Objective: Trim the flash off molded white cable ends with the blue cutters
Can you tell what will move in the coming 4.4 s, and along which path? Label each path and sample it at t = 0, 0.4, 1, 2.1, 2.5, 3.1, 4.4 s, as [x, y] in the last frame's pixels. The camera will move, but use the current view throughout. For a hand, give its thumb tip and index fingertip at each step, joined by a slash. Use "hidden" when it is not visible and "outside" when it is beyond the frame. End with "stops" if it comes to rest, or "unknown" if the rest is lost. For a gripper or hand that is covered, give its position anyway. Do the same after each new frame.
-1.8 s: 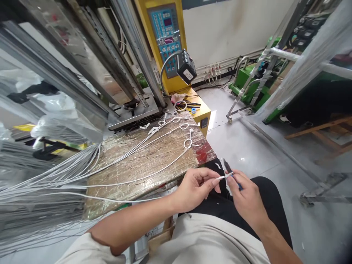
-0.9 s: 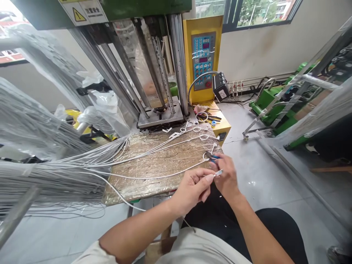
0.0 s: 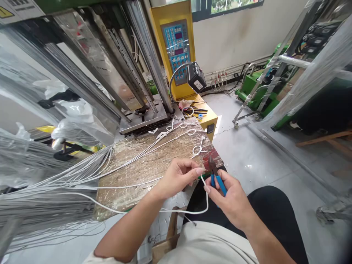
blue-handled cutters: [215, 177] [217, 184] [216, 186] [216, 179] [216, 180] [216, 181] [197, 159]
white cable with molded end: [173, 211] [140, 211] [138, 213] [145, 209] [146, 209] [147, 209] [157, 195]
left hand: [205, 170]/[200, 177] [201, 165]/[198, 179] [203, 165]/[200, 179] [201, 163]/[201, 176] [201, 163]/[201, 177] [202, 163]/[202, 178] [206, 188]/[207, 197]
right hand: [205, 184]/[212, 187] [215, 191]/[221, 199] [214, 190]/[226, 203] [213, 185]/[222, 192] [213, 185]/[220, 194] [212, 185]/[220, 195] [246, 162]/[241, 163]

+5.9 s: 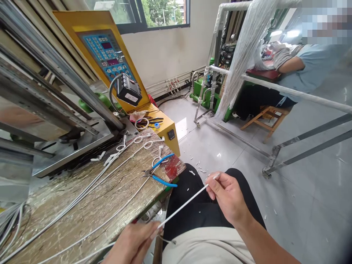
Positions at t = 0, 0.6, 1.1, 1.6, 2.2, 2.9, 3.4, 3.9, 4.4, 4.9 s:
blue-handled cutters: [157, 172] [157, 172] [157, 172] [157, 172] [156, 172] [173, 175] [188, 178] [172, 179] [175, 182] [182, 177]
white cable with molded end: [162, 224] [96, 248] outside [90, 251] outside outside outside hidden hidden hidden
white cable with molded end: [88, 187] [88, 187] [88, 187] [88, 187] [88, 187] [88, 181] [68, 198] [76, 254] [74, 260] outside
right hand: [209, 179]/[209, 187] [198, 199]/[195, 192] [200, 199]/[200, 198] [212, 185]/[214, 184] [158, 175]/[162, 170] unknown

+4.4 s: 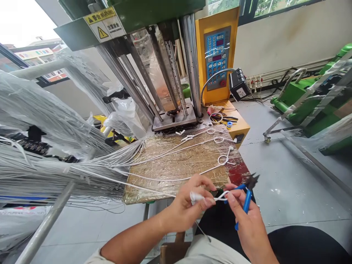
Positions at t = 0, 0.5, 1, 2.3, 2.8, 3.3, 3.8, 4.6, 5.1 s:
blue-handled cutters: [247, 193] [267, 197] [258, 206] [243, 214] [244, 214] [242, 217] [247, 213] stops
white cable with molded end: [165, 194] [165, 208] [178, 201] [179, 197] [181, 197] [179, 198] [183, 197] stops
left hand: [213, 201]/[215, 208] [242, 209]/[244, 226] [244, 202]/[243, 205] [228, 202]/[232, 206] [229, 203]/[233, 207] [227, 205]/[232, 208] [228, 195]/[231, 197] [227, 192]/[230, 195] [229, 192]/[230, 195]
right hand: [228, 196]/[225, 199] [243, 204]/[237, 197] [239, 210]/[237, 209] [245, 225]/[252, 236] [244, 224]/[251, 233] [240, 224]/[248, 236] [249, 226]/[258, 239] [244, 223]/[252, 235] [244, 221]/[252, 234]

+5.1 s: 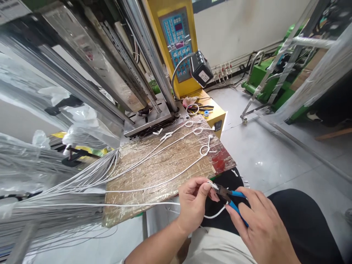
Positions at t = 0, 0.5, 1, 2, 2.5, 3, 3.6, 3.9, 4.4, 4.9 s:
blue-handled cutters: [231, 197] [232, 196] [243, 195] [238, 197] [239, 202] [242, 198] [244, 201] [249, 203] [250, 206] [260, 218]
white cable with molded end: [165, 203] [167, 204] [170, 206] [173, 206] [172, 207] [177, 207] [176, 207] [178, 208] [178, 209] [207, 220]
left hand: [210, 182]/[213, 185] [212, 182]/[215, 185] [218, 181]/[221, 186] [219, 182]/[224, 187] [221, 183]/[224, 188] [225, 181]/[227, 185] [227, 182]/[231, 182] [233, 184]/[235, 183] [241, 182]/[240, 190] [254, 183]/[250, 189]
right hand: [230, 205]/[239, 215] [233, 203]/[241, 212] [244, 208]/[252, 222] [238, 205]/[247, 214] [237, 206]/[248, 223] [241, 206]/[248, 213] [244, 210]/[248, 220] [246, 211]/[252, 226] [251, 216]/[260, 236] [264, 213]/[256, 234]

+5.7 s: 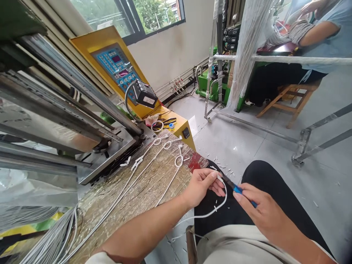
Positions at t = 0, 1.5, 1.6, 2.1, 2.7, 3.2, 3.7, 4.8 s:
blue-handled cutters: [238, 190] [231, 186] [231, 185] [235, 189] [233, 187] [244, 207] [237, 192] [237, 193]
white cable with molded end: [187, 219] [191, 231] [191, 231] [191, 232] [209, 208] [196, 234] [191, 218] [193, 220]
left hand: [218, 172]/[222, 180] [212, 184]/[219, 171] [212, 184]/[218, 170] [215, 182]/[219, 172] [218, 177]/[217, 179] [223, 182]/[218, 195] [214, 172]/[214, 186] [218, 173]/[218, 184]
right hand: [236, 195]/[243, 210] [231, 191]/[236, 199] [231, 190]/[235, 198] [235, 192]/[245, 202] [234, 191]/[241, 200] [247, 206]/[250, 231] [241, 202]/[247, 209] [240, 199]/[248, 217]

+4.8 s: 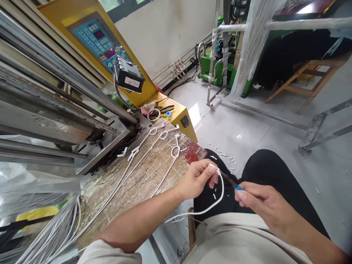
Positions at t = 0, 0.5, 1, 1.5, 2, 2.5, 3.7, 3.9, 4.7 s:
blue-handled cutters: [237, 186] [235, 184] [232, 179] [231, 181] [231, 182] [236, 185] [237, 183] [233, 183] [232, 190]
white cable with molded end: [187, 214] [182, 218] [180, 219] [179, 221] [179, 223] [182, 211] [188, 211] [183, 220] [186, 206]
right hand: [239, 193]/[246, 211] [235, 192]/[240, 197] [229, 186]/[238, 194] [229, 186]/[238, 196] [230, 187]/[238, 196] [237, 188]/[244, 205] [239, 182]/[248, 203] [232, 191]/[240, 203] [234, 187]/[248, 210]

